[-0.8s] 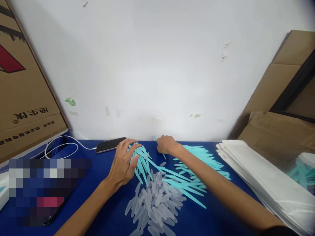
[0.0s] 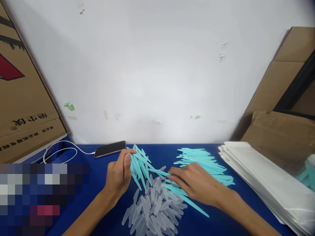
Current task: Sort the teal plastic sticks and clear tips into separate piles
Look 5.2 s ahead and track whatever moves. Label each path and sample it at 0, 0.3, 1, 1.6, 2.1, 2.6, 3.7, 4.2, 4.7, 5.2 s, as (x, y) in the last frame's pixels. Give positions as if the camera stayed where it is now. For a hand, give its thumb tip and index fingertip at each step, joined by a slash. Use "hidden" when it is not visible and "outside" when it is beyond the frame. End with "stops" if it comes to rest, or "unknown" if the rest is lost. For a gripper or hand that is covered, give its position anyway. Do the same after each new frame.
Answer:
teal plastic stick: (165, 174) (175, 165) hidden hidden hidden hidden hidden hidden hidden hidden
teal plastic stick: hidden hidden hidden hidden hidden hidden (148, 158) (149, 161) (154, 156) (150, 173)
left hand: (131, 158)/(138, 157) (148, 178)/(156, 174) (130, 157)/(136, 154) (127, 153)/(132, 153) (129, 162)/(134, 152) (135, 159)/(140, 156) (122, 149)/(130, 148) (121, 146)/(139, 156) (122, 144)/(148, 169) (124, 148)/(133, 146)
right hand: (170, 177)/(173, 184) (178, 167)/(177, 170) (158, 164)/(159, 163) (154, 168)/(156, 164) (165, 166)/(164, 170) unknown

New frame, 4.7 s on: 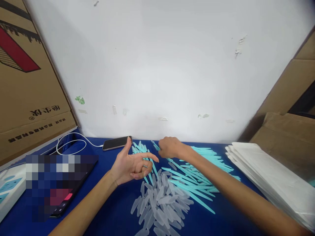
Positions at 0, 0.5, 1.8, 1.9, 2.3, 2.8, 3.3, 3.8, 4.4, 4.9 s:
teal plastic stick: (160, 151) (160, 167) (187, 160) (187, 161) hidden hidden hidden hidden hidden hidden
left hand: (132, 138)/(157, 163) (134, 142)/(141, 141) (162, 162)/(165, 162) (162, 164)/(165, 163) (157, 159)/(166, 164) (139, 150)/(170, 176) (141, 181)/(135, 199) (143, 185)/(132, 201) (148, 183)/(132, 200) (149, 178)/(131, 198)
right hand: (156, 154)/(159, 151) (165, 170)/(171, 180) (185, 159)/(201, 167) (187, 159)/(201, 167) (187, 156)/(193, 160) (176, 156)/(182, 162) (151, 149)/(161, 157) (154, 147)/(160, 153) stops

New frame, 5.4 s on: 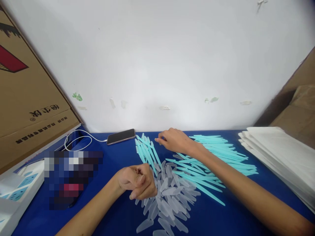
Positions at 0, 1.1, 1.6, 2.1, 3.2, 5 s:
left hand: (145, 178)/(128, 198) (144, 185)/(128, 202) (124, 172)/(124, 204) (117, 167)/(121, 208) (134, 133)/(140, 161) (123, 132)/(130, 138)
right hand: (156, 139)/(163, 145) (157, 138)/(162, 141) (157, 138)/(163, 143) (154, 146)/(161, 149) (150, 154)/(157, 155) unknown

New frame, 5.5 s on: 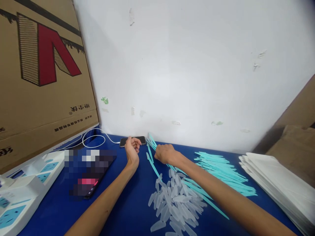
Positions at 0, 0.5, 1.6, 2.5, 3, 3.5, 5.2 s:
bunch of teal plastic sticks: (158, 152) (170, 168) (181, 174) (188, 165) (185, 170) hidden hidden
left hand: (136, 135)/(139, 136) (147, 136)/(157, 136) (163, 150)/(163, 168) (151, 140)/(150, 156) (157, 144)/(154, 159) (156, 142)/(152, 158) (168, 154)/(170, 148)
right hand: (154, 158)/(156, 152) (177, 182)/(173, 170) (184, 177)/(186, 183) (192, 163)/(188, 166) (190, 169)/(194, 181) unknown

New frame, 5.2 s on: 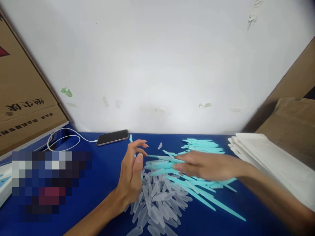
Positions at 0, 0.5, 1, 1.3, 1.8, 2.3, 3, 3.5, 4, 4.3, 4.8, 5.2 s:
bunch of teal plastic sticks: hidden (160, 174) (161, 171) (176, 163) (166, 167) (165, 165) (186, 149) (212, 158) (194, 156) (178, 175) (170, 184) (184, 167)
left hand: (140, 153)/(145, 144) (138, 147)/(147, 150) (133, 142)/(140, 144) (133, 140)/(139, 142) (134, 140)/(138, 142) (136, 141)/(138, 143) (138, 143)/(140, 143) (155, 162)/(160, 158) (152, 169)/(161, 156) (153, 188)/(163, 182) (152, 192)/(163, 192) (147, 172)/(161, 165)

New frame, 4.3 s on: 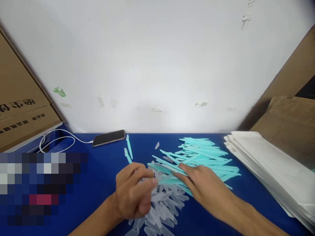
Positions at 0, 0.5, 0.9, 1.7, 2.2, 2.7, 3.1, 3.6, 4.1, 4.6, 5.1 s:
bunch of teal plastic sticks: (175, 174) (166, 185) (180, 167) (170, 191) (171, 193) (178, 177) (170, 194) (170, 198) (183, 172) (185, 168) (184, 162)
left hand: (148, 189)/(158, 183) (147, 193)/(158, 193) (143, 173)/(156, 166) (144, 175)/(154, 172) (132, 157)/(138, 151) (145, 164)/(154, 156) (154, 175)/(165, 172) (160, 180)/(170, 172) (141, 160)/(148, 159) (157, 177)/(164, 173) (149, 154)/(163, 166)
right hand: (175, 174)/(178, 177) (169, 186)/(172, 198) (180, 164)/(181, 171) (169, 188)/(185, 202) (171, 187)/(182, 200) (177, 169)/(186, 179) (166, 196)/(180, 201) (164, 200)/(174, 205) (184, 163)/(195, 180) (184, 159)/(197, 175) (181, 153)/(185, 168)

